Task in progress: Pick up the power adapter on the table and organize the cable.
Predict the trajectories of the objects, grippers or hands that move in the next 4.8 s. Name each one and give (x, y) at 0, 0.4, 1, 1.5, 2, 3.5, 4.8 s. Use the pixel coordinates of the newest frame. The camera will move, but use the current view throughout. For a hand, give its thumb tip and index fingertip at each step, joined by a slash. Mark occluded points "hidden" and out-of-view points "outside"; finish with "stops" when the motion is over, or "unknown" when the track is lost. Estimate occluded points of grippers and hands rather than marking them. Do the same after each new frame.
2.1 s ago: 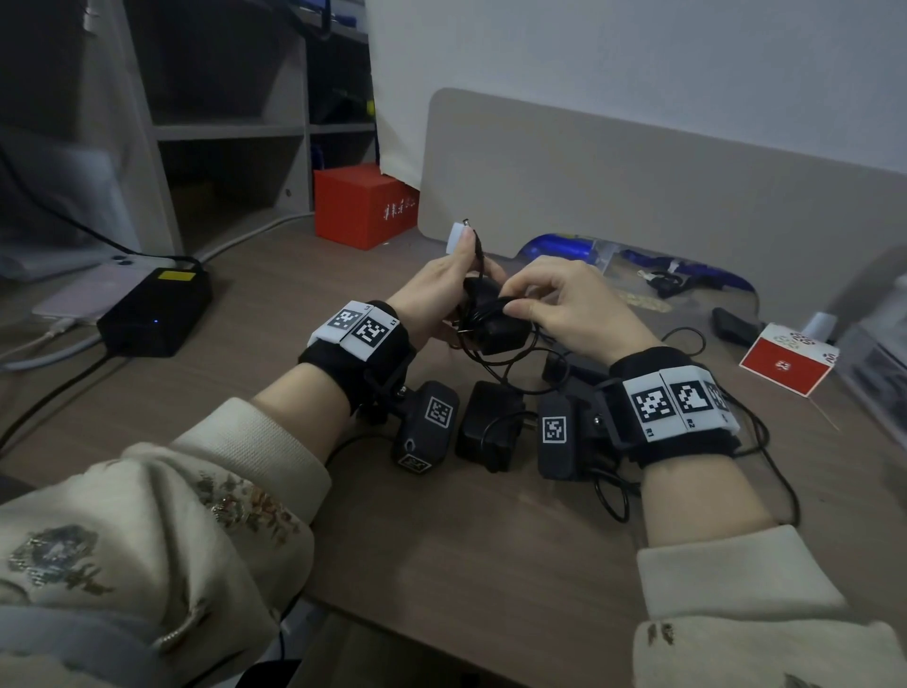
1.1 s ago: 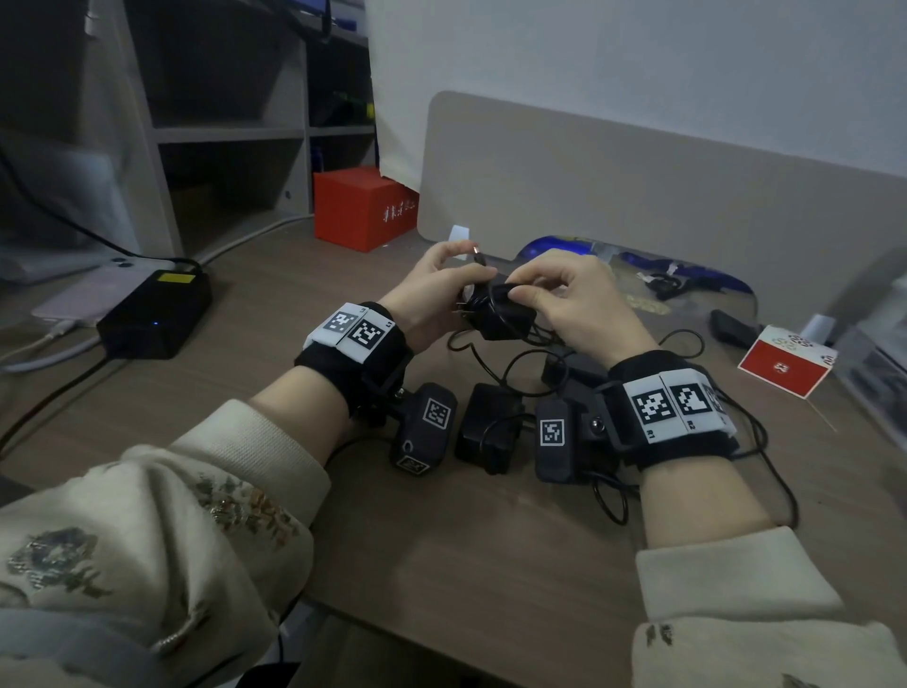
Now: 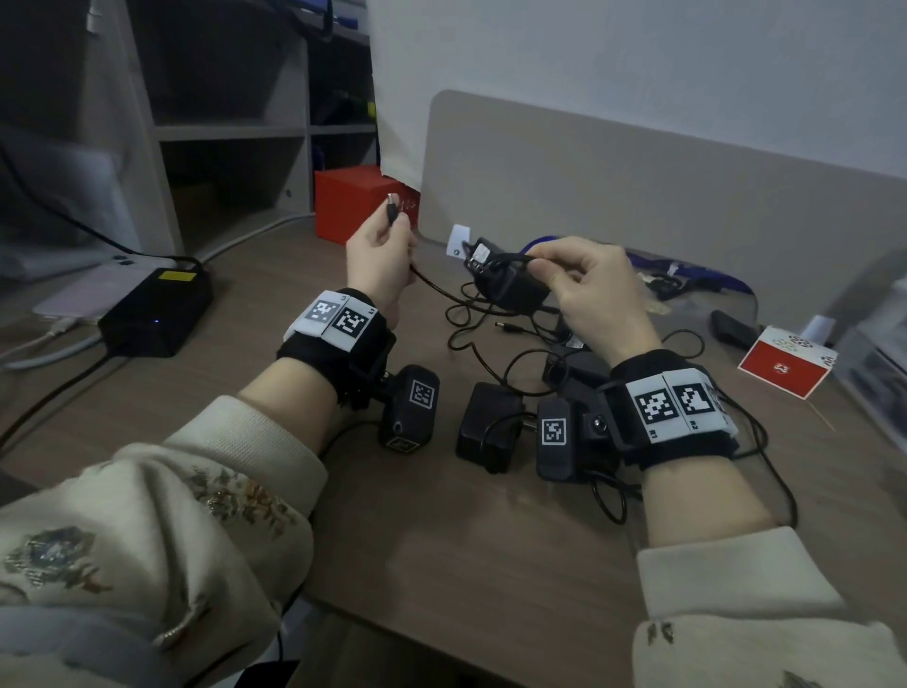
black power adapter with cable: (507, 279) (503, 311) (486, 330) (485, 330) (482, 322) (488, 265) (472, 249)
left hand: (403, 222)/(407, 198) (424, 189)/(418, 162) (490, 250)/(511, 219) (502, 267)/(516, 226) (496, 259)/(513, 234) (478, 270)/(503, 240) (462, 227)/(483, 229)
right hand: (533, 262)/(520, 258) (515, 286)/(506, 284) (485, 298)/(485, 298) (486, 297)/(477, 293) (487, 291)/(483, 277) (545, 254)/(534, 261) (512, 241)/(512, 281)

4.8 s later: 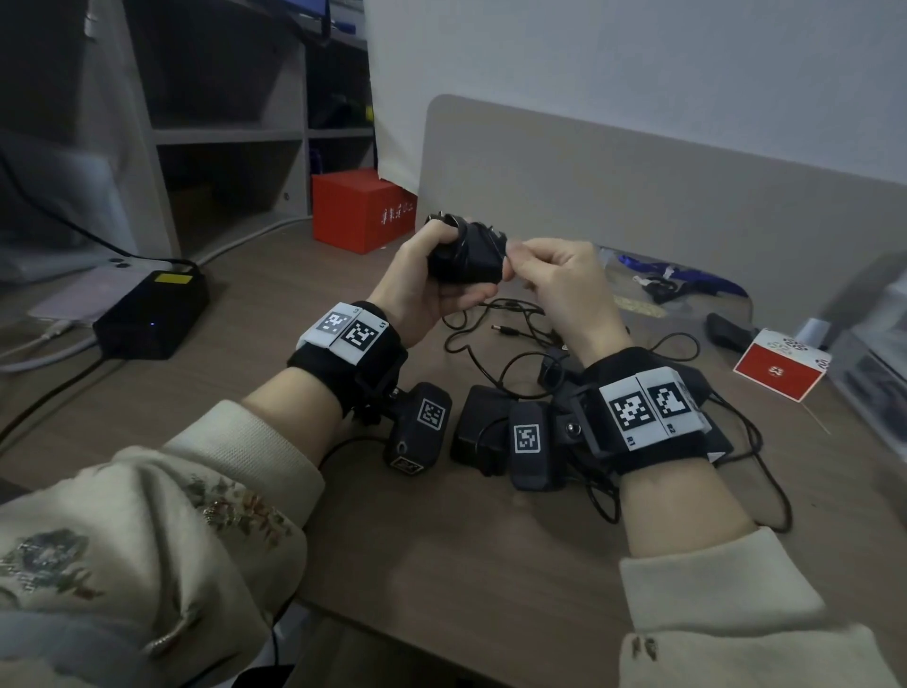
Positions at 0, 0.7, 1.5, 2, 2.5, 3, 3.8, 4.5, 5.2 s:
black power adapter with cable: (468, 252) (483, 262) (487, 276) (484, 277) (482, 273) (478, 277) (477, 320) stops
left hand: (457, 230)/(478, 232) (485, 252)/(483, 253) (476, 253)/(501, 272) (476, 232)/(511, 276) (481, 238)/(518, 271) (486, 243)/(512, 279) (477, 228)/(474, 308) (473, 238)/(474, 309) (484, 264)/(486, 308)
right hand: (507, 244)/(506, 284) (495, 269)/(501, 293) (487, 264)/(500, 268) (483, 266)/(499, 279) (493, 265)/(504, 279) (486, 263)/(497, 275) (475, 289)/(473, 272) (469, 288)/(474, 287) (476, 295)/(478, 274)

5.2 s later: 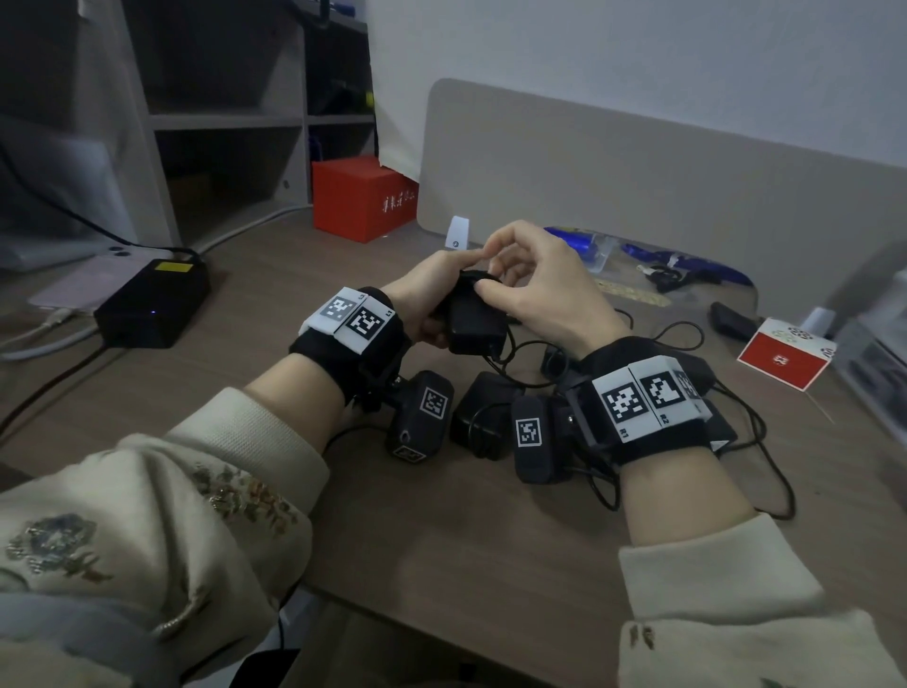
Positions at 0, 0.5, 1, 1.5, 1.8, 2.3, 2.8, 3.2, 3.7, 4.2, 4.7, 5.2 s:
black power adapter with cable: (476, 314) (480, 314) (497, 301) (507, 259) (513, 241) (507, 246) (505, 249) (503, 245) (505, 245) (507, 241) (521, 242) (534, 250)
left hand: (488, 251)/(489, 296) (490, 262)/(493, 294) (500, 248)/(492, 263) (490, 219)/(475, 224) (490, 206)/(478, 209) (482, 213)/(477, 222) (482, 211)/(478, 223) (480, 211)/(475, 223) (464, 195)/(462, 226) (454, 178)/(447, 218) (483, 211)/(477, 246) (499, 220)/(514, 247)
right hand: (480, 283)/(482, 261) (483, 276)/(481, 265) (496, 262)/(517, 246) (513, 229)/(533, 199) (492, 256)/(520, 213) (484, 269)/(524, 187) (472, 268)/(510, 167) (483, 268)/(531, 210) (488, 260)/(531, 220) (492, 258)/(539, 181) (506, 247)/(520, 192) (528, 222)/(537, 225)

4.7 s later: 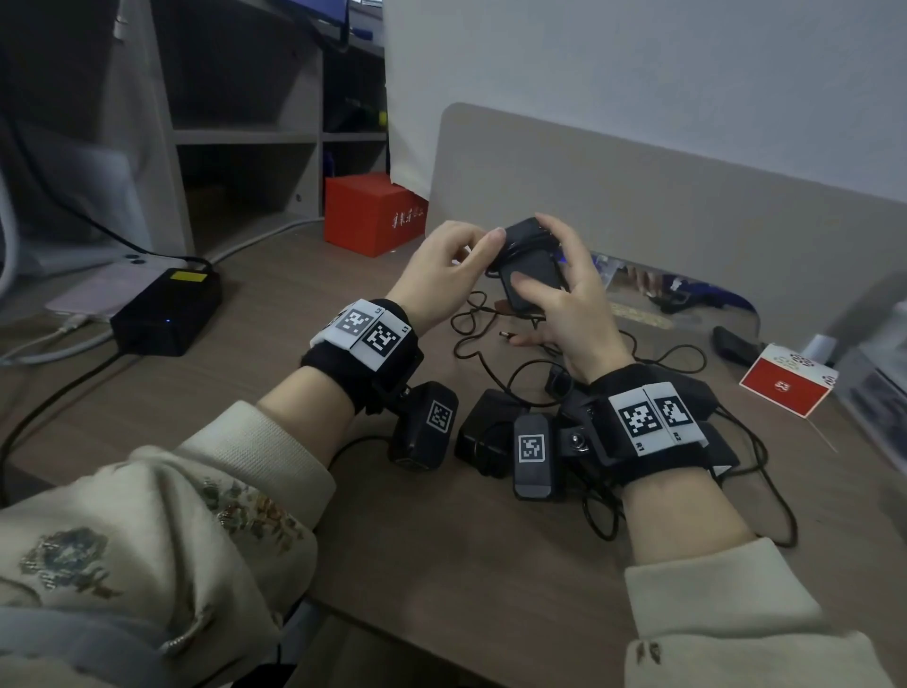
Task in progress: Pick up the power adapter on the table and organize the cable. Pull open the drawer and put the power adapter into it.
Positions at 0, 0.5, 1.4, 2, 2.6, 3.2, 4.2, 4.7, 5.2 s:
black power adapter with cable: (530, 264) (543, 272) (546, 281) (559, 276) (529, 281) (340, 176) outside outside outside
left hand: (494, 233)/(486, 266) (509, 242)/(522, 268) (483, 233)/(495, 263) (506, 261)/(511, 278) (511, 243)/(516, 265) (319, 109)/(347, 171) outside outside outside
right hand: (515, 269)/(531, 216) (538, 246)/(546, 248) (541, 250)/(542, 272) (559, 249)/(566, 259) (523, 246)/(530, 258) (332, 88)/(333, 142) outside outside outside

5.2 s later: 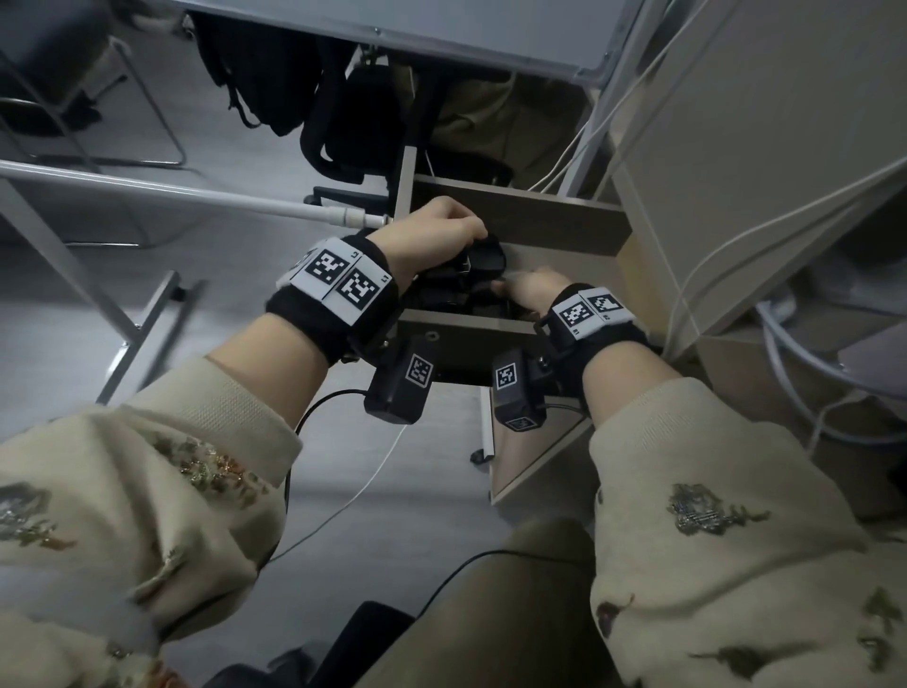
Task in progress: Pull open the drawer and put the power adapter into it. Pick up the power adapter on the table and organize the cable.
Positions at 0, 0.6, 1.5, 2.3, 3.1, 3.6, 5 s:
left hand: (482, 224)/(482, 221) (510, 236)/(497, 240) unknown
right hand: (485, 284)/(506, 296) (492, 273)/(494, 286) outside unknown

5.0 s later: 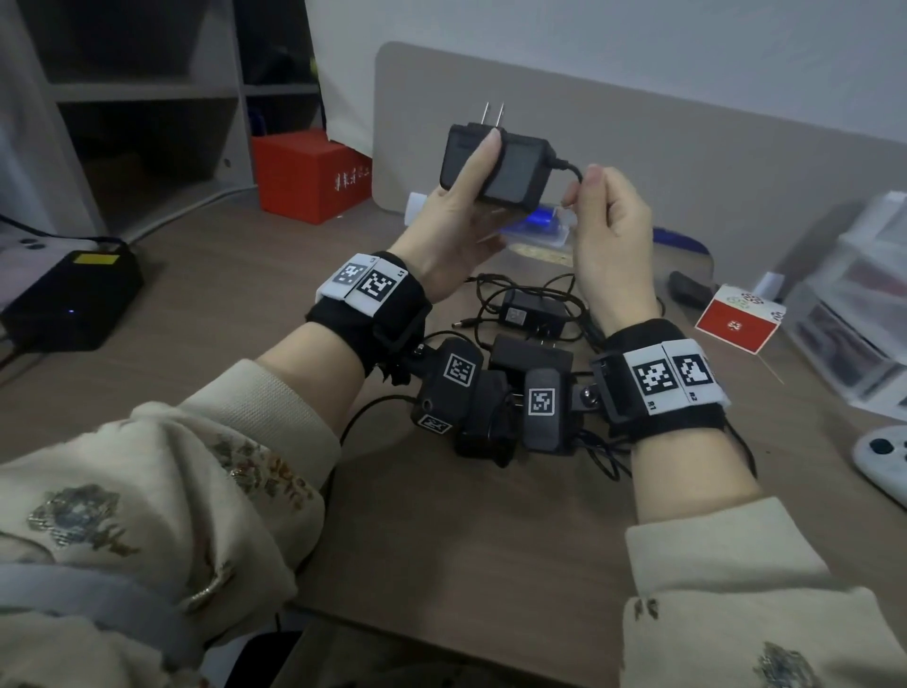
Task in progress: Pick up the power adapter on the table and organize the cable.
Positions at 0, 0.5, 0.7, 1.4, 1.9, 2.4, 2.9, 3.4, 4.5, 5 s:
black power adapter with cable: (496, 166) (464, 127) (462, 129) (487, 210) (470, 208) (494, 218) (531, 217) (480, 187) (520, 212) (533, 253)
left hand: (493, 145)/(529, 172) (443, 100)/(490, 135) (428, 113)/(486, 141) (498, 181)/(493, 208) (467, 176)/(465, 203) (482, 190)/(486, 215) (516, 202)/(523, 239) (458, 176)/(470, 215) (524, 225)/(520, 203) (533, 226)/(511, 242)
right hand: (589, 169)/(562, 204) (531, 237)/(522, 249) (545, 252)/(528, 273) (601, 243)/(660, 160) (535, 265)/(524, 290) (540, 222)/(531, 253) (601, 202)/(584, 222) (599, 191)/(579, 189) (524, 229)/(525, 264) (576, 199)/(569, 225)

